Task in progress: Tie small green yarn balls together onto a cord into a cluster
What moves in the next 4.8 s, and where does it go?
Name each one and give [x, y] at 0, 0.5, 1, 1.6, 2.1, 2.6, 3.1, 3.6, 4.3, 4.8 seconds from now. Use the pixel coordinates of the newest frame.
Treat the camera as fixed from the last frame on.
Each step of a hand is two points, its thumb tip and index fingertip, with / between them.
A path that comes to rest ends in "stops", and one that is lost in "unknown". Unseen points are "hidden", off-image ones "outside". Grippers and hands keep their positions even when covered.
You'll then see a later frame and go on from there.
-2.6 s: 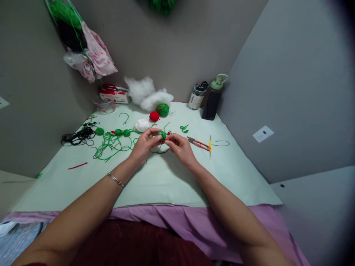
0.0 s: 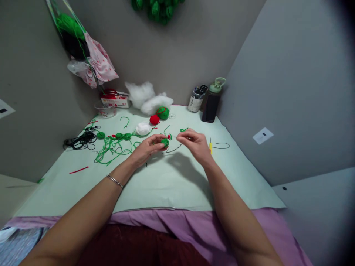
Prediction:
small green yarn ball: [165, 143] [164, 141] [164, 142] [166, 143] [165, 145] [162, 147] [158, 140] [162, 144] [157, 135] [156, 135]
black cord with needle: [175, 149] [173, 155] [173, 157] [172, 158] [170, 157] [169, 146] [184, 135] [188, 134] [165, 151] [164, 148]
left hand: [165, 145]/[167, 139] [165, 145]/[167, 137] [165, 147]/[166, 139] [167, 148]/[167, 140] [168, 149]/[165, 142] [164, 150]/[164, 145] [164, 142]/[162, 138] [162, 151]/[165, 139] [160, 138]/[156, 132] [160, 138]/[156, 131]
right hand: [178, 137]/[179, 139] [173, 143]/[170, 145] [173, 145]/[171, 148] [171, 144]/[171, 146] [170, 144]/[170, 144] [178, 135]/[178, 138] [204, 121]/[206, 125] [213, 119]/[211, 124] [181, 185]/[179, 185] [170, 162]/[170, 162]

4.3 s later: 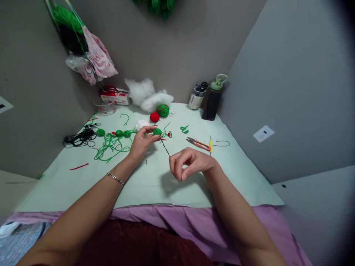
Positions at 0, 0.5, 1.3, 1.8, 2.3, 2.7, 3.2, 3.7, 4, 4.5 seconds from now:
small green yarn ball: [157, 132] [156, 132] [160, 134] [160, 135] [160, 134] [160, 135] [162, 136] [163, 138] [166, 143] [167, 147]
black cord with needle: [165, 149] [164, 145] [167, 144] [166, 142] [165, 141] [165, 142] [167, 144] [168, 146] [167, 152] [187, 138]
left hand: [160, 135]/[156, 129] [160, 136]/[157, 128] [163, 139]/[161, 130] [164, 139]/[161, 132] [163, 139]/[159, 131] [164, 139]/[160, 132] [164, 138]/[162, 133] [167, 143]/[166, 136] [169, 148]/[169, 141] [168, 152]/[170, 147]
right hand: [181, 181]/[179, 182] [171, 159]/[170, 159] [167, 143]/[166, 145] [167, 143]/[165, 145] [167, 143]/[166, 146] [167, 142]/[165, 145] [166, 140]/[167, 143] [167, 141]/[169, 141] [171, 139]/[171, 140] [210, 115]/[213, 124]

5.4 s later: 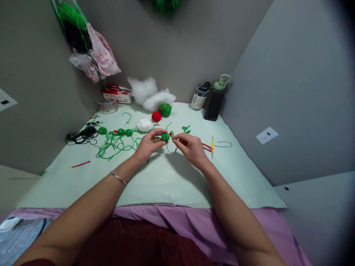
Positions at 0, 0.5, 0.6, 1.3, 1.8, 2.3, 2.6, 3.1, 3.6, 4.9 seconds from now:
small green yarn ball: [165, 137] [166, 139] [166, 140] [165, 141] [168, 147] [166, 139] [166, 138] [165, 138] [166, 138] [168, 140]
black cord with needle: [171, 152] [171, 154] [171, 155] [181, 146] [190, 138] [176, 155] [173, 156] [174, 156] [172, 156] [171, 154]
left hand: [168, 142]/[166, 133] [170, 145]/[169, 136] [169, 146]/[169, 138] [168, 145]/[168, 137] [168, 152]/[172, 147] [169, 144]/[166, 135] [169, 144]/[166, 134] [169, 144]/[166, 135] [169, 144]/[165, 136] [171, 145]/[169, 137]
right hand: [174, 140]/[172, 142] [172, 142]/[170, 144] [171, 144]/[171, 145] [187, 128]/[186, 132] [210, 116]/[209, 123] [178, 139]/[178, 142] [175, 144]/[173, 147] [174, 145]/[173, 148] [173, 144]/[173, 147] [171, 143]/[173, 147]

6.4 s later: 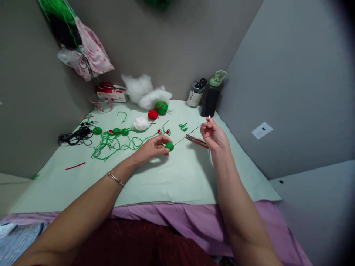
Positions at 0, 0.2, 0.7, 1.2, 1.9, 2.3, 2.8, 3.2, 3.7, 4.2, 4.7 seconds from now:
small green yarn ball: [170, 146] [169, 145] [165, 138] [164, 136] [165, 139] [165, 140] [167, 140] [165, 149] [169, 145] [169, 143] [171, 139]
black cord with needle: [187, 134] [186, 134] [172, 141] [171, 142] [171, 147] [171, 147] [174, 145] [172, 149] [176, 145] stops
left hand: [170, 151]/[171, 144] [169, 150]/[170, 142] [165, 138]/[167, 133] [163, 139]/[165, 133] [165, 143]/[167, 135] [165, 144]/[167, 135] [168, 144]/[166, 138] [165, 137]/[159, 143] [165, 143]/[167, 141] [167, 145]/[168, 139] [166, 139]/[163, 143]
right hand: [206, 116]/[208, 120] [206, 117]/[208, 120] [175, 136]/[173, 137] [175, 138]/[172, 141] [172, 140]/[172, 142] [171, 140]/[172, 143] [174, 138]/[172, 140] [171, 145]/[170, 148] [172, 140]/[173, 142] [169, 140]/[171, 140] [170, 140]/[174, 136]

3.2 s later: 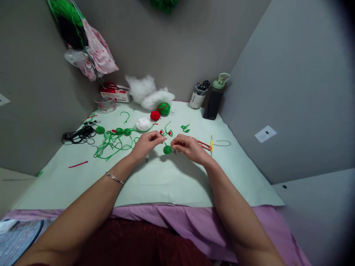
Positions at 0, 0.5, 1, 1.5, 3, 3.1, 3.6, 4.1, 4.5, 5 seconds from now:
small green yarn ball: [168, 150] [171, 146] [171, 145] [174, 140] [169, 145] [168, 144] [163, 140] [162, 137] [161, 134] [163, 133]
black cord with needle: [174, 150] [178, 147] [178, 148] [177, 149] [174, 138] [173, 138] [174, 147] [172, 146] [168, 147] [168, 150]
left hand: [167, 138]/[161, 144] [167, 144]/[170, 143] [169, 146]/[170, 140] [168, 140]/[165, 144] [170, 149]/[169, 143] [169, 149]/[167, 143] [164, 144]/[162, 137] [166, 141]/[165, 134] [164, 137]/[162, 131] [164, 135]/[162, 131]
right hand: [173, 147]/[172, 149] [175, 142]/[175, 144] [172, 141]/[173, 141] [173, 141]/[176, 137] [180, 134]/[179, 137] [181, 132]/[182, 135] [187, 144]/[186, 148] [183, 160]/[182, 160] [181, 155]/[181, 156] [168, 142]/[168, 144]

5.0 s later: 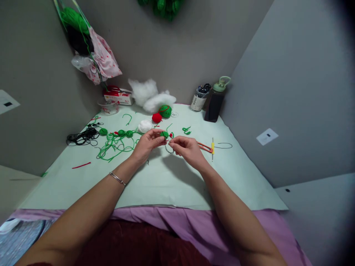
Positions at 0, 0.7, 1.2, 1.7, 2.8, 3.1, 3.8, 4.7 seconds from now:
small green yarn ball: [164, 135] [166, 137] [166, 138] [166, 142] [173, 154] [173, 155] [168, 141] [166, 138]
black cord with needle: [169, 151] [168, 152] [167, 152] [167, 152] [185, 140] [186, 142] [178, 145] [170, 145]
left hand: [165, 137]/[163, 133] [167, 138]/[163, 136] [168, 141]/[163, 138] [169, 146]/[167, 142] [173, 159]/[178, 153] [172, 160]/[178, 156] [169, 143]/[170, 135] [167, 141]/[167, 135]
right hand: [169, 144]/[169, 146] [168, 144]/[170, 146] [168, 142]/[170, 145] [169, 144]/[172, 145] [197, 125]/[200, 125] [200, 123]/[201, 126] [183, 134]/[182, 137] [172, 145]/[172, 148]

